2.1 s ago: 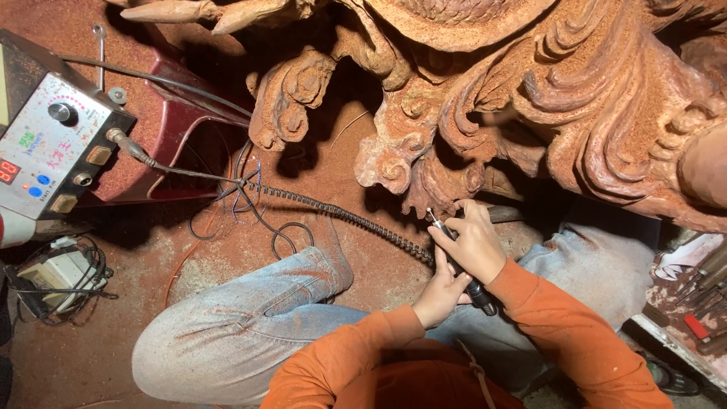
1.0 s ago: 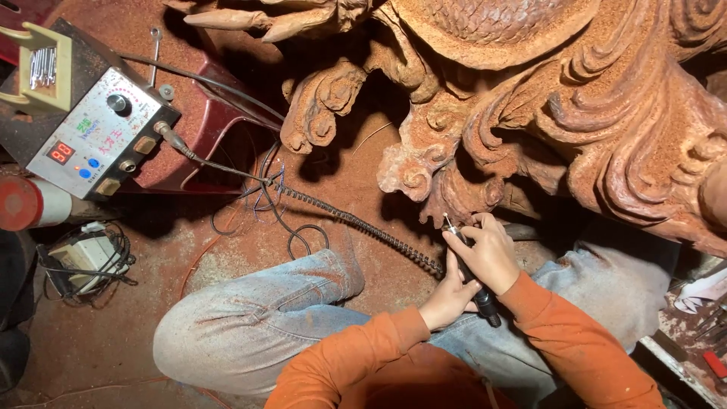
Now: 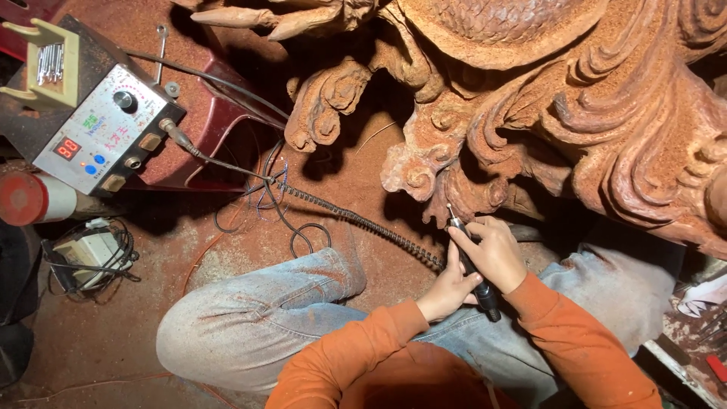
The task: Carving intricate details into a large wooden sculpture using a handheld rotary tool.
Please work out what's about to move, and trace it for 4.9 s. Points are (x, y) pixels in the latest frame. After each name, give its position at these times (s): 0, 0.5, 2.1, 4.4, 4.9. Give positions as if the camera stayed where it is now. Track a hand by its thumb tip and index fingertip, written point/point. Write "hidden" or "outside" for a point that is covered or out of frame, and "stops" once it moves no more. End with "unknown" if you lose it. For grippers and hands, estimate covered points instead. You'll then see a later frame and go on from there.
black handheld rotary carving tool: (471, 267) (476, 282) (479, 275) hidden hidden
left hand: (477, 277)/(449, 237) (483, 289)/(455, 252) (490, 285)/(472, 238) unknown
right hand: (451, 232)/(470, 248) (453, 243)/(477, 257) (468, 230)/(466, 240) unknown

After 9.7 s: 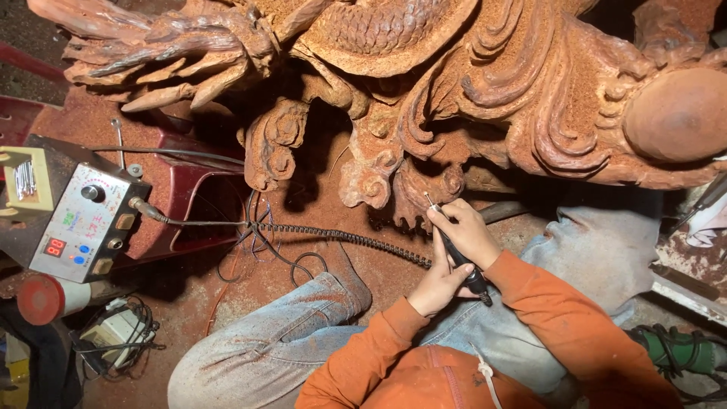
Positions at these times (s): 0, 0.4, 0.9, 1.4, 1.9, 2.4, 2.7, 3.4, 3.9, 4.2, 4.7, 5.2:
black handheld rotary carving tool: (457, 253) (455, 251) (426, 252) (405, 246) (403, 244) (405, 239) (404, 235) (406, 237) (409, 245) (413, 248) (434, 261) (408, 259)
left hand: (468, 266)/(430, 227) (465, 262)/(428, 225) (428, 269)/(416, 229) (406, 257)/(396, 226) (406, 255)/(393, 224) (406, 251)/(392, 221) (406, 246)/(391, 217) (408, 249)/(394, 220) (416, 259)/(399, 226) (419, 263)/(404, 230) (439, 277)/(428, 239) (412, 270)/(399, 240)
right hand: (431, 215)/(444, 230) (424, 210)/(440, 228) (422, 222)/(427, 237) (404, 214)/(408, 233) (400, 210)/(406, 232) (399, 205)/(406, 227) (400, 200)/(407, 224) (403, 204)/(410, 226) (408, 215)/(410, 233) (412, 217)/(413, 236) (436, 233)/(435, 251) (404, 232)/(415, 248)

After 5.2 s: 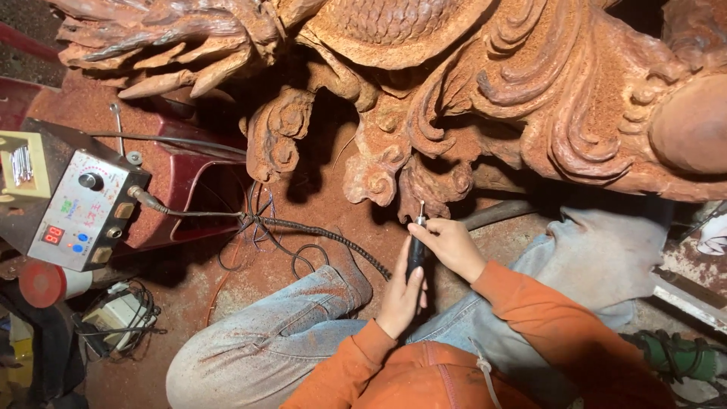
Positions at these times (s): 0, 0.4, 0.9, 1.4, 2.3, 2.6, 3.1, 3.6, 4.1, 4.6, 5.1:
black handheld rotary carving tool: (416, 256) (411, 250) (411, 250) (408, 243) (409, 228) (406, 225) (411, 226) (414, 212) (414, 213) (422, 212) (430, 260)
left hand: (419, 268)/(407, 235) (413, 259)/(405, 233) (412, 259)/(402, 233) (411, 251)/(401, 225) (410, 240)/(400, 213) (408, 236)/(397, 209) (410, 252)/(397, 221) (393, 251)/(391, 217) (386, 265)/(384, 223) (401, 274)/(389, 217) (442, 296)/(411, 243)
right hand: (413, 228)/(423, 245) (403, 222)/(427, 242) (402, 222)/(424, 241) (400, 216)/(426, 236) (403, 206)/(418, 227) (400, 200)/(414, 224) (410, 205)/(425, 223) (431, 169)/(429, 173) (432, 177)/(430, 182) (443, 199)/(435, 195) (428, 271)/(426, 253)

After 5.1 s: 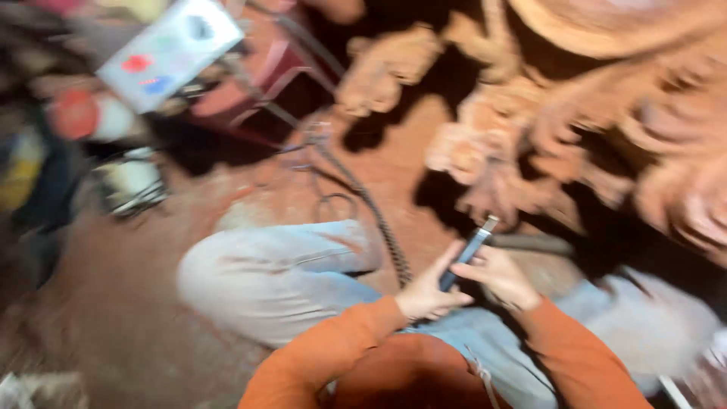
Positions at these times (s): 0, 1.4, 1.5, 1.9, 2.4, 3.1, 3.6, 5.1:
black handheld rotary carving tool: (462, 260) (467, 235) (467, 235) (468, 235) (471, 233) (470, 231) (467, 223) (465, 221)
left hand: (467, 298)/(453, 236) (463, 245)/(462, 218) (462, 245)/(460, 218) (463, 241)/(460, 217) (467, 237)/(463, 213) (467, 231)/(462, 209) (465, 223)/(462, 201) (464, 220)/(461, 197)
right hand: (453, 269)/(454, 252) (472, 204)/(468, 227) (470, 205)/(467, 229) (471, 204)/(470, 227) (472, 199)/(471, 222) (472, 193)/(472, 218) stops

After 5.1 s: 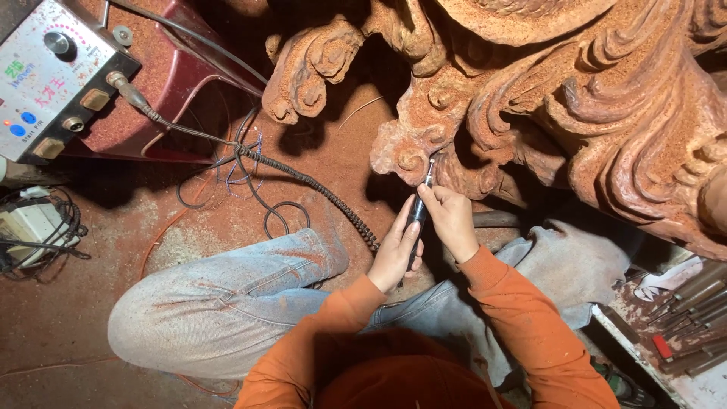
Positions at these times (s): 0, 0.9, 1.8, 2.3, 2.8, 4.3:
black handheld rotary carving tool: (416, 220) (412, 247) (413, 251) (414, 260) (418, 264) (399, 257)
left hand: (415, 222)/(409, 195) (410, 254)/(406, 228) (411, 255)/(405, 229) (414, 261)/(406, 237) (419, 266)/(410, 242) (401, 270)/(400, 243)
right hand: (420, 186)/(423, 210) (412, 220)/(427, 241) (410, 221)/(428, 244) (412, 228)/(429, 249) (413, 231)/(434, 250) (411, 236)/(417, 250)

